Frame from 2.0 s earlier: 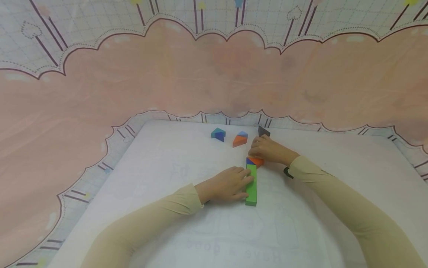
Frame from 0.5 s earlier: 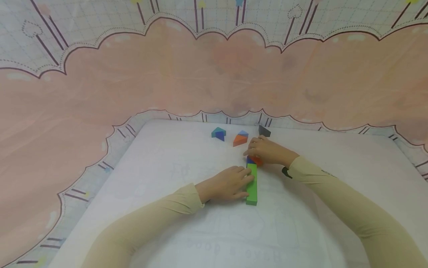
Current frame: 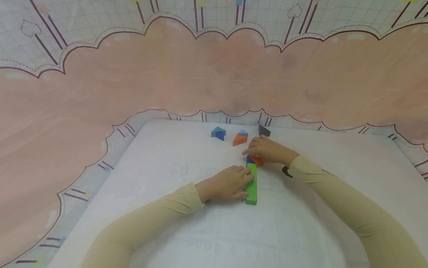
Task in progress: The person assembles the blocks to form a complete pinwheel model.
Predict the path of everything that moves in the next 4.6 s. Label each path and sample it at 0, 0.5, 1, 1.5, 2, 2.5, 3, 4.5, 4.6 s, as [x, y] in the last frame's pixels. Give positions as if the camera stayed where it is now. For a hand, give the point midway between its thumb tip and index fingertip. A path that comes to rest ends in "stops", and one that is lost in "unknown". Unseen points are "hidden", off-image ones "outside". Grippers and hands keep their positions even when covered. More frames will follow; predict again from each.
dark brown triangular block: [264, 130] [264, 130] [264, 130] [264, 130] [263, 131] [264, 131] [263, 134] [250, 146] [249, 146]
right hand: [245, 157] [245, 159] [248, 157] [250, 157] [260, 136] [261, 129] [261, 133] [247, 144] [246, 144]

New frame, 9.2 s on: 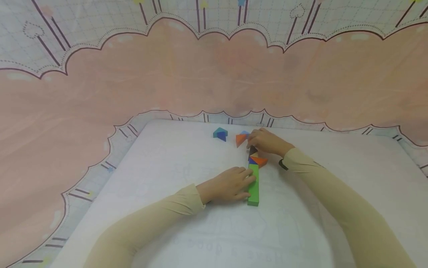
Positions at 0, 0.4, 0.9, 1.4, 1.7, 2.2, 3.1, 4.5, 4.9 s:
left hand: [248, 187] [249, 188] [249, 187] [248, 188] [248, 188] [248, 187] [248, 185] [246, 182] [233, 155]
right hand: [246, 148] [249, 152] [248, 153] [248, 154] [247, 153] [254, 147] [253, 181] [248, 189] [249, 189]

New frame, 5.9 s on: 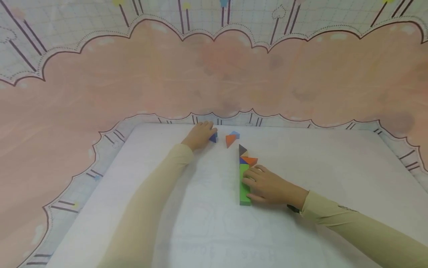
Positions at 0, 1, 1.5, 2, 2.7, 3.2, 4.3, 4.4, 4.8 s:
dark blue triangular block: [213, 138] [226, 146] [228, 143] [234, 143] [233, 152] [235, 155] stops
left hand: [209, 133] [222, 144] [223, 140] [230, 141] [230, 151] stops

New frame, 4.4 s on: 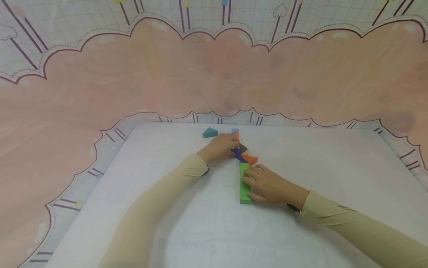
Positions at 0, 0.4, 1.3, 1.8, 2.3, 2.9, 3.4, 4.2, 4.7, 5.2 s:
orange triangular block: [236, 136] [236, 136] [234, 140] [226, 144] [223, 152] [229, 157] [224, 157] [225, 158] [228, 160] [230, 158]
left hand: [231, 152] [231, 150] [231, 137] [222, 141] [218, 148] [221, 154] [218, 158] [222, 158] [222, 160] [221, 154]

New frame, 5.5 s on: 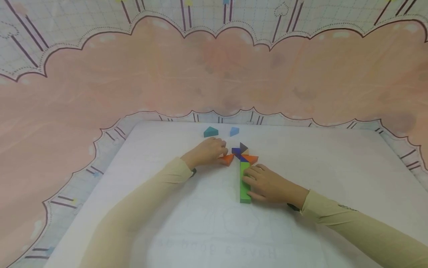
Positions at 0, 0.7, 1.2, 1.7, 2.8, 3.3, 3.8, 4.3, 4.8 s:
left hand: [221, 158] [223, 159] [227, 164] [227, 158] [227, 153] [228, 153] [227, 153] [227, 153] [227, 130]

